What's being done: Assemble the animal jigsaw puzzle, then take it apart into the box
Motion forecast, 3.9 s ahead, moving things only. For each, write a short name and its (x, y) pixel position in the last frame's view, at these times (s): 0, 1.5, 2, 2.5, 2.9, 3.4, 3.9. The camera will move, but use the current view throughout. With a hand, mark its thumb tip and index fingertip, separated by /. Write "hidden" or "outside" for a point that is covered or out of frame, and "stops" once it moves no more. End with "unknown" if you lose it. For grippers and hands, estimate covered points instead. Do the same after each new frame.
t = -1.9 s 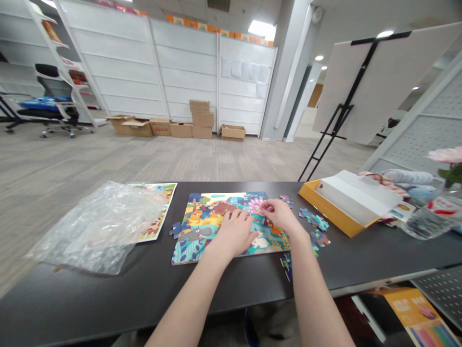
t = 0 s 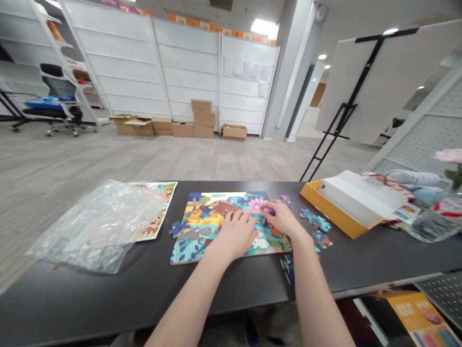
left hand: (258, 232)/(257, 222) (258, 232)/(256, 224) (258, 233)/(255, 224) (259, 234)/(255, 226) (259, 233)/(255, 225) (263, 234)/(257, 224) (272, 259)/(262, 223)

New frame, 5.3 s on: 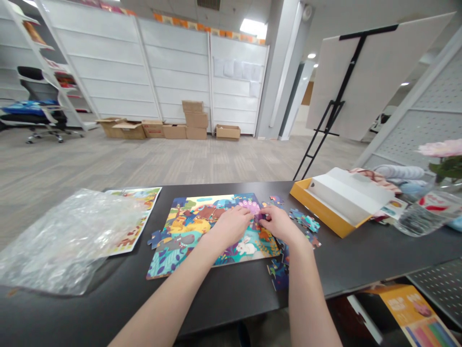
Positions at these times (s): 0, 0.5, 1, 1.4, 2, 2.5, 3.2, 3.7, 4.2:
teal puzzle piece: hidden hidden hidden hidden (312, 234) (312, 230) (306, 220) (285, 219) (275, 221)
right hand: (262, 220)/(258, 221) (262, 224)/(259, 221) (261, 222)/(260, 221) (269, 221)/(264, 222) (324, 226)/(314, 223) (313, 227)/(315, 223) (308, 217)/(309, 218) (289, 217)/(286, 215) (315, 221)/(313, 219)

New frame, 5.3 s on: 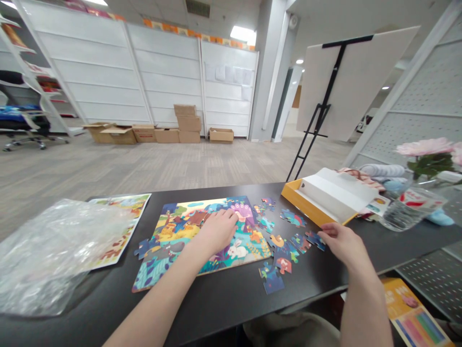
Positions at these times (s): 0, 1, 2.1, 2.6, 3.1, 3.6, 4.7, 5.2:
brown puzzle piece: (197, 218) (197, 218) (197, 218) (189, 215) (180, 212) hidden (176, 214) (173, 209)
left hand: (235, 227)/(235, 224) (235, 227)/(237, 224) (160, 222)/(164, 221) (203, 223)/(194, 217) (181, 219)/(176, 208) (185, 220)/(185, 212) (173, 219)/(171, 213) (170, 214)/(170, 210)
right hand: (319, 232)/(320, 231) (289, 224)/(288, 216) (257, 218)/(255, 217) (235, 219)/(232, 220) (240, 220)/(236, 220) (237, 220)/(234, 221) (241, 221)/(240, 222) (241, 221)/(241, 223)

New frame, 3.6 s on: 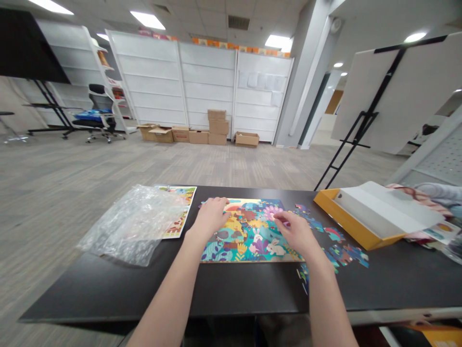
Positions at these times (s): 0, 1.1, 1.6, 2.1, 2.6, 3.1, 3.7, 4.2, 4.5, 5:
brown puzzle piece: hidden (221, 206) (219, 201) (190, 201) (191, 206) (191, 211) stops
brown and orange puzzle piece: hidden hidden hidden hidden hidden hidden (238, 215) (233, 220) (236, 224) (235, 228)
left hand: (228, 212)/(227, 205) (218, 210)/(216, 205) (216, 205)/(215, 202) (187, 205)/(187, 203) (201, 209)/(200, 204) (236, 220)/(240, 213) (234, 220)/(242, 212) (231, 221)/(236, 213) (238, 227)/(240, 224) (234, 233)/(240, 224)

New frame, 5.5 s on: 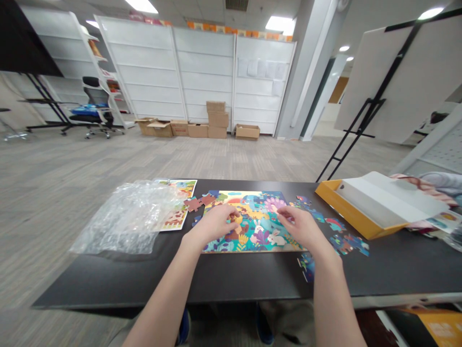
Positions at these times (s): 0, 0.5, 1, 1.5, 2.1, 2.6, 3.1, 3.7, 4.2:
blue and yellow puzzle piece: hidden (221, 209) (222, 208) (230, 205) (237, 207) (239, 211) stops
navy and orange puzzle piece: (198, 222) (198, 222) (198, 222) (198, 222) (198, 222) hidden hidden (201, 219) (217, 221)
left hand: (234, 222)/(238, 218) (199, 206)/(203, 204) (221, 214)/(218, 206) (225, 204)/(228, 200) (231, 209)/(234, 206) (232, 212)/(233, 210) (211, 207)/(216, 205) (202, 228)/(205, 216) (215, 228)/(220, 218)

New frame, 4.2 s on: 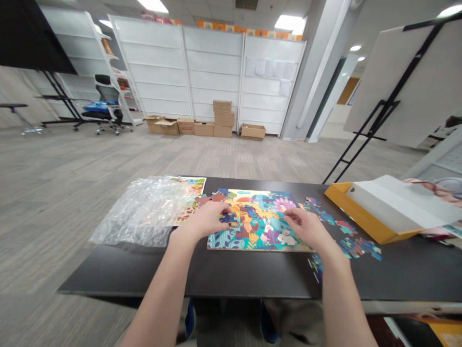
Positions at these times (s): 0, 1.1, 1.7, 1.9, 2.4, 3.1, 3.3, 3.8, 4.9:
navy and orange puzzle piece: (228, 219) (232, 208) (231, 209) (229, 210) (227, 211) (224, 213) (225, 214) (223, 214) (204, 218)
left hand: (226, 225)/(231, 216) (228, 212)/(235, 201) (228, 214)/(234, 205) (228, 215)/(233, 204) (220, 210)/(231, 201) (226, 218)/(227, 206) (228, 213)/(222, 207) (225, 220)/(222, 209) (202, 205)/(202, 201)

